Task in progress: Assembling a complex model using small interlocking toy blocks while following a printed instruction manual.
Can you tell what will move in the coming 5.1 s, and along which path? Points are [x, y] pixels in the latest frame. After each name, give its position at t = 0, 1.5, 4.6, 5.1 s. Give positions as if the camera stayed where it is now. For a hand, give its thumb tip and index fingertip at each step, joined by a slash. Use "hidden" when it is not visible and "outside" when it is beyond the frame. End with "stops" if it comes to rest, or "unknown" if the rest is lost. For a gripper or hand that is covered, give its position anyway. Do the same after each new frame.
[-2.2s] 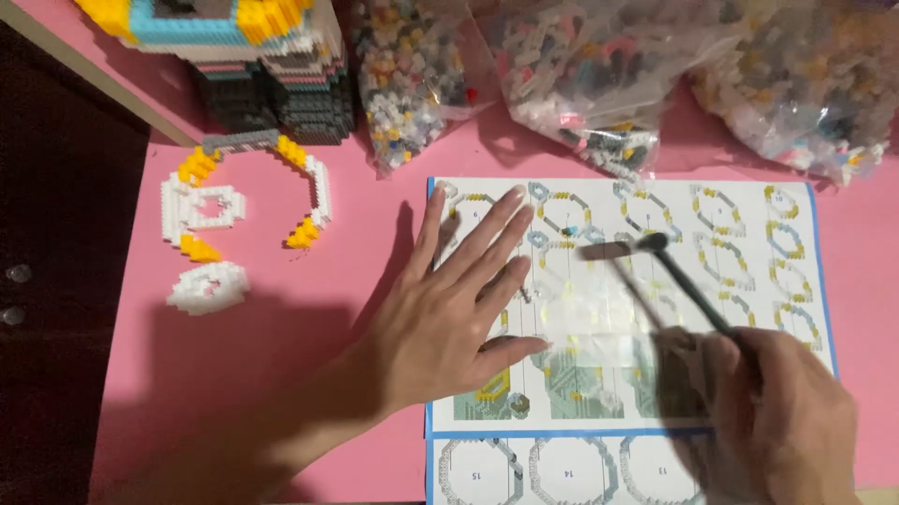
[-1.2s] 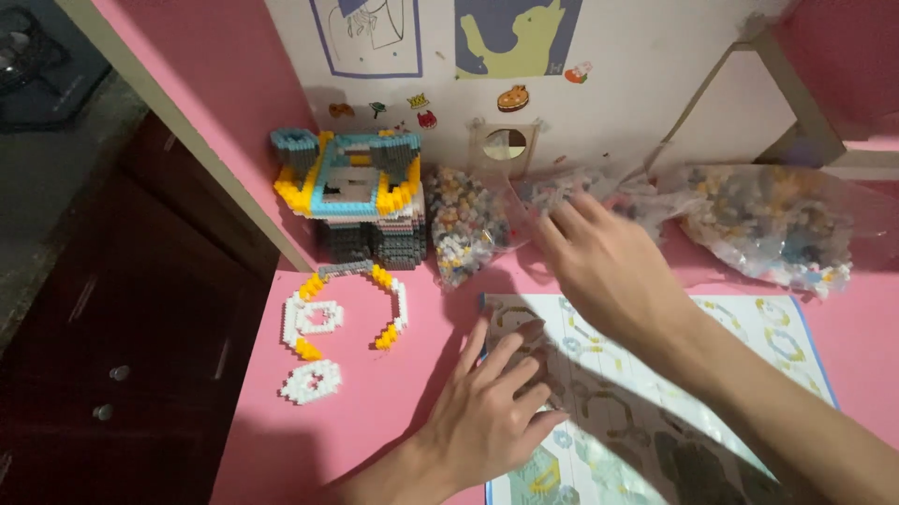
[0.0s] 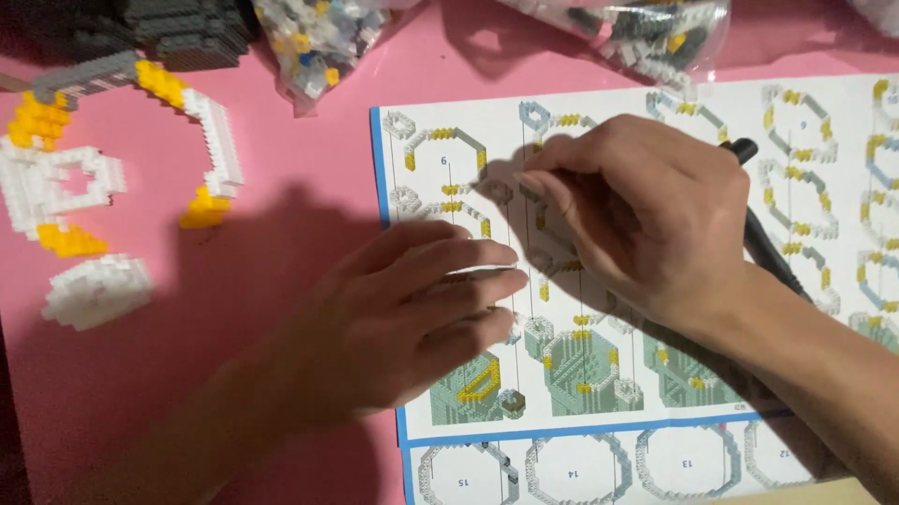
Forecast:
small stepped white block assembly: hidden [505, 341] [521, 361] [529, 359]
left hand: [507, 319]/[497, 324] [504, 324]/[502, 301] [500, 351]/[504, 347] [515, 355]/[517, 350]
right hand: [529, 173]/[545, 172] [504, 188]/[502, 175] unknown

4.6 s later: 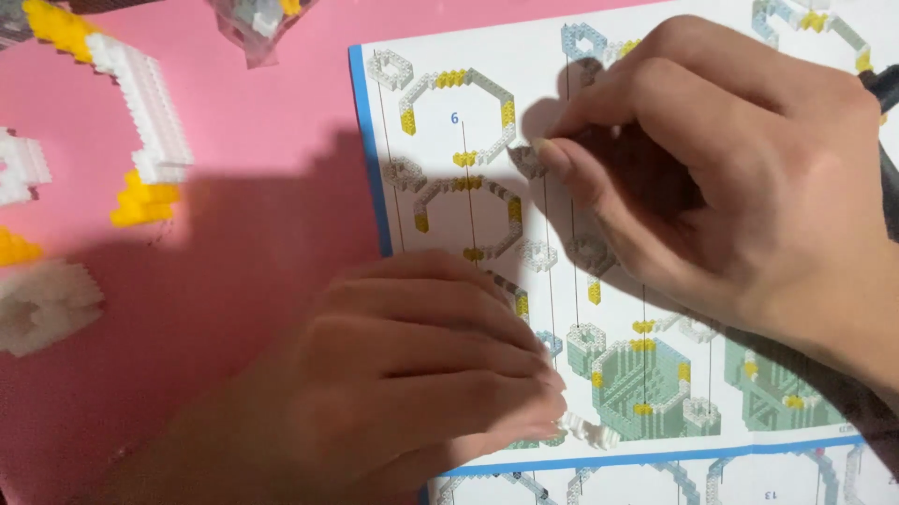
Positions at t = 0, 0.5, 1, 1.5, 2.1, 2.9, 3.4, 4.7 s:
small stepped white block assembly: [579, 429] [594, 429] [573, 369] [550, 327] [570, 366] [576, 353] [576, 353] [594, 487]
left hand: [549, 420]/[551, 400] [572, 426]/[573, 411] [547, 376]/[576, 355] [518, 332]/[527, 289] [551, 376]/[542, 352] [563, 335]/[559, 347] [582, 400]/[559, 362] [582, 502]/[567, 458]

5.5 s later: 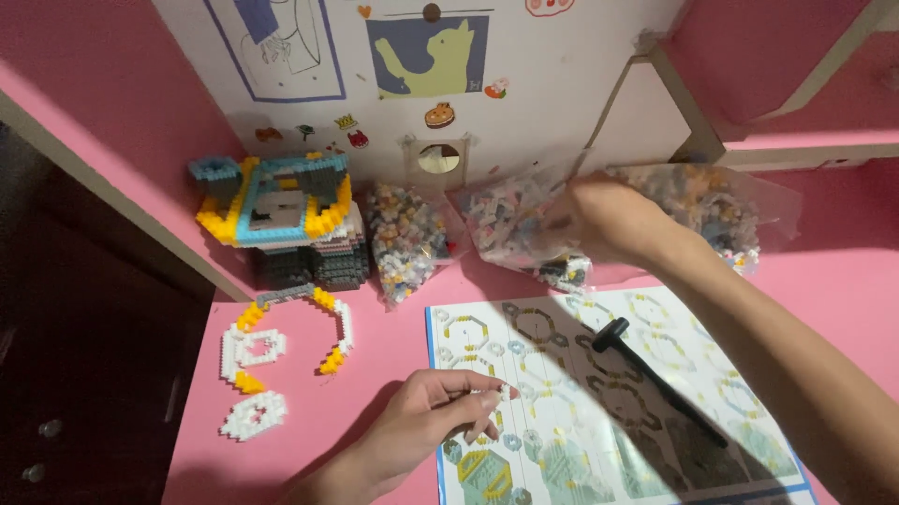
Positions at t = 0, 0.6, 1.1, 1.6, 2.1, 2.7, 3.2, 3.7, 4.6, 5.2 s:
small stepped white block assembly: [499, 394] [491, 377] [486, 374] [491, 371] [488, 366] [486, 364] [488, 362] [487, 366] stops
narrow white toy brick: hidden hidden [535, 340] [532, 331] [524, 350] [526, 351] [513, 375] [509, 379] stops
left hand: [492, 394]/[506, 396] [489, 381]/[503, 389] [497, 374]/[499, 380] [491, 381]/[496, 379] [485, 363]/[497, 367] [483, 362]/[489, 349] [488, 358]/[492, 351] [488, 358]/[493, 356] [490, 363]/[494, 360] [491, 366]/[493, 364]
right hand: [553, 241]/[548, 240] [549, 212]/[576, 219] [534, 347]/[535, 346] [532, 336]/[533, 338] [537, 356]/[526, 339] [533, 359]/[525, 347] [522, 378]/[513, 371] [523, 382]/[511, 373] [522, 388]/[514, 377] [520, 391]/[513, 381]

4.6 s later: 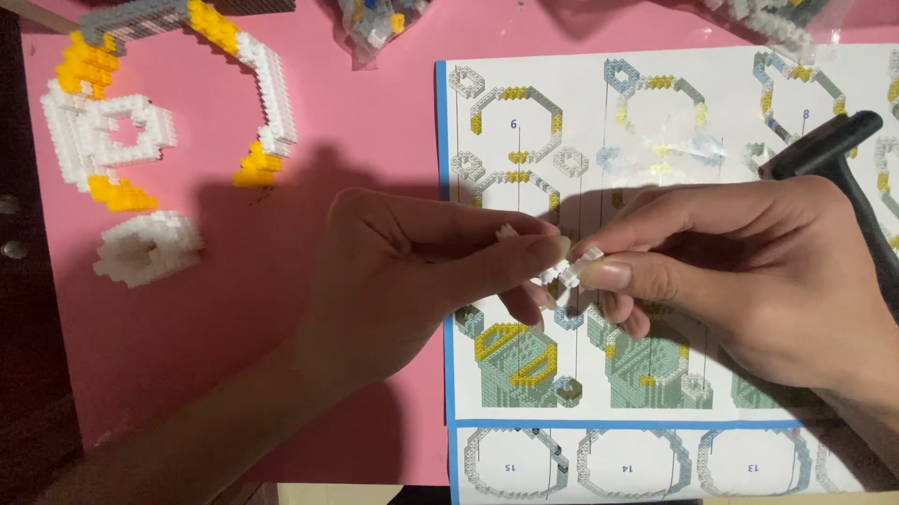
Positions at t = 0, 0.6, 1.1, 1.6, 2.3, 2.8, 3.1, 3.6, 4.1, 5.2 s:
small black toy hammer: [867, 224] [867, 224] [867, 224] [867, 224] [867, 224] [867, 224] [867, 224] [883, 274] [747, 328] [758, 323]
small stepped white block assembly: [542, 262] [541, 263] [539, 263] [538, 261] [560, 260] [575, 247] [572, 256] [574, 261] [580, 264] [571, 266]
narrow white toy brick: [580, 267] [582, 269] [576, 267] [572, 261] [580, 249] [591, 241] [584, 250] [588, 255] stops
left hand: [547, 247]/[557, 230] [549, 255]/[554, 238] [546, 258]/[553, 237] [541, 256]/[549, 235] [544, 254]/[547, 195] [547, 249]/[568, 244] [558, 261]/[560, 251] [552, 265]/[571, 246] [562, 275]/[545, 267] [542, 270]/[540, 269]
right hand: [605, 282]/[592, 255] [601, 284]/[588, 263] [594, 275]/[585, 263] [587, 271]/[575, 253] [594, 262]/[577, 253] [610, 253]/[618, 258] [773, 240]/[792, 207] outside [820, 392]/[800, 332] [848, 397]/[818, 341]

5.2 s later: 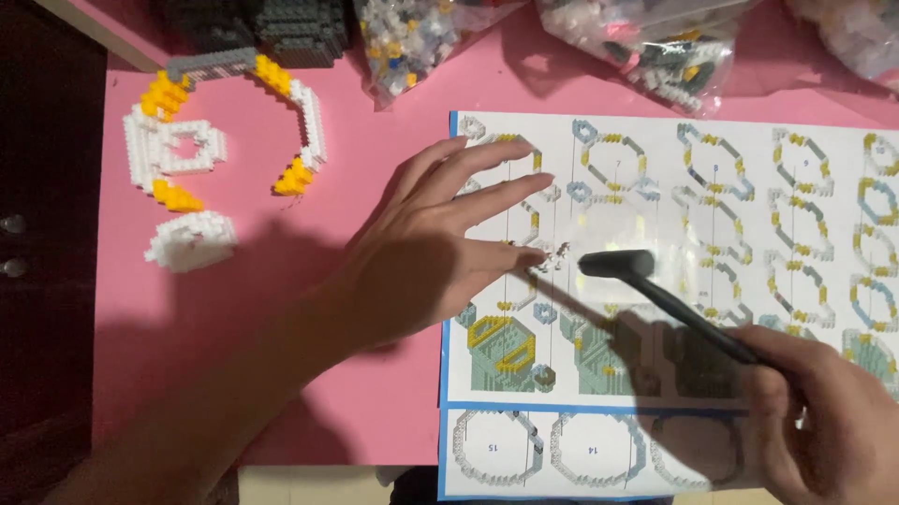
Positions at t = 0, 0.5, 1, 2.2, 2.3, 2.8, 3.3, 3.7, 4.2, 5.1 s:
small black toy hammer: [690, 317] [662, 315] [763, 247] [748, 222] stops
small stepped white block assembly: [549, 260] [557, 256] [551, 278] [575, 320] [575, 318] [534, 240] [519, 215] [527, 228] [555, 232] [564, 246]
narrow white toy brick: [560, 252] [565, 248] hidden hidden hidden [562, 244] [542, 213] [550, 227] [573, 220] [580, 230]
tiny white toy brick: hidden hidden hidden hidden hidden hidden [630, 193] [609, 231] [606, 241] [592, 255]
left hand: [528, 262]/[526, 262] [516, 260]/[549, 259] [525, 285]/[531, 296] [557, 304]/[557, 325] [556, 300]/[556, 319] [537, 252]/[547, 213] [522, 225]/[538, 208] [525, 239]/[538, 229] [543, 240]/[563, 219] [545, 261]/[571, 236]
right hand: [756, 373]/[737, 337] [726, 369]/[706, 337] [793, 293]/[787, 280] outside outside outside [630, 207]/[633, 192] [613, 245]/[593, 230] [617, 259]/[604, 237] [603, 271]/[601, 240]

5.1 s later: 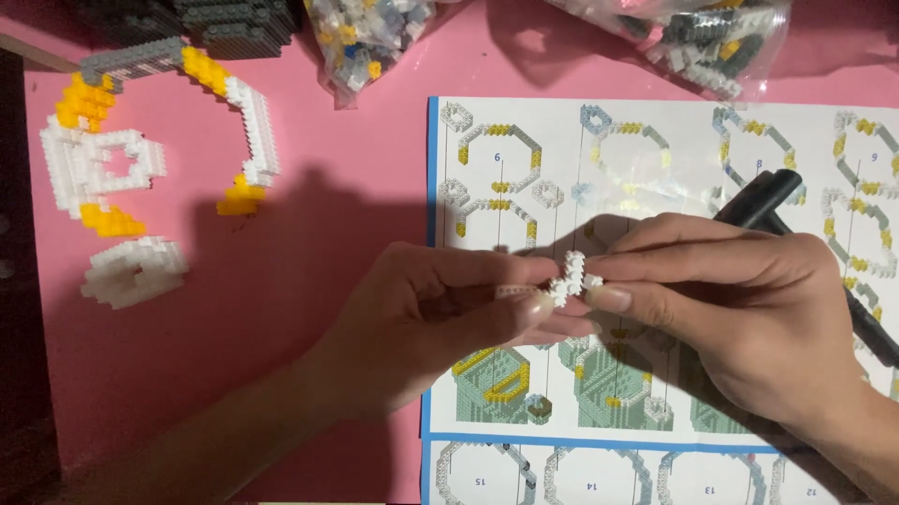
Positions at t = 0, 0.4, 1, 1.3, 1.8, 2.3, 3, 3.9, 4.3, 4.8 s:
small stepped white block assembly: [553, 288] [554, 291] [559, 298] [557, 302] [556, 307] [565, 310] [551, 298] stops
narrow white toy brick: [575, 268] [573, 270] [574, 280] [569, 282] [568, 290] [569, 301] [553, 291] stops
tiny white toy brick: [593, 282] [593, 284] [593, 292] [589, 296] [585, 302] [580, 317] [574, 305] [570, 310] stops
left hand: [526, 312]/[565, 268] [525, 316]/[559, 271] [534, 327]/[564, 286] [532, 328]/[566, 292] [531, 336]/[563, 298] [543, 327]/[564, 317] [547, 322]/[535, 352] [547, 323]/[543, 346] [552, 320]/[470, 359] [549, 326]/[542, 349]
right hand: [605, 302]/[605, 264] [603, 302]/[604, 265] [602, 305]/[606, 271] [599, 305]/[589, 280] [593, 312]/[584, 295] [582, 334]/[584, 313] [587, 325]/[588, 304] [581, 335]/[583, 315] [586, 341]/[581, 315] [577, 349]/[583, 313]

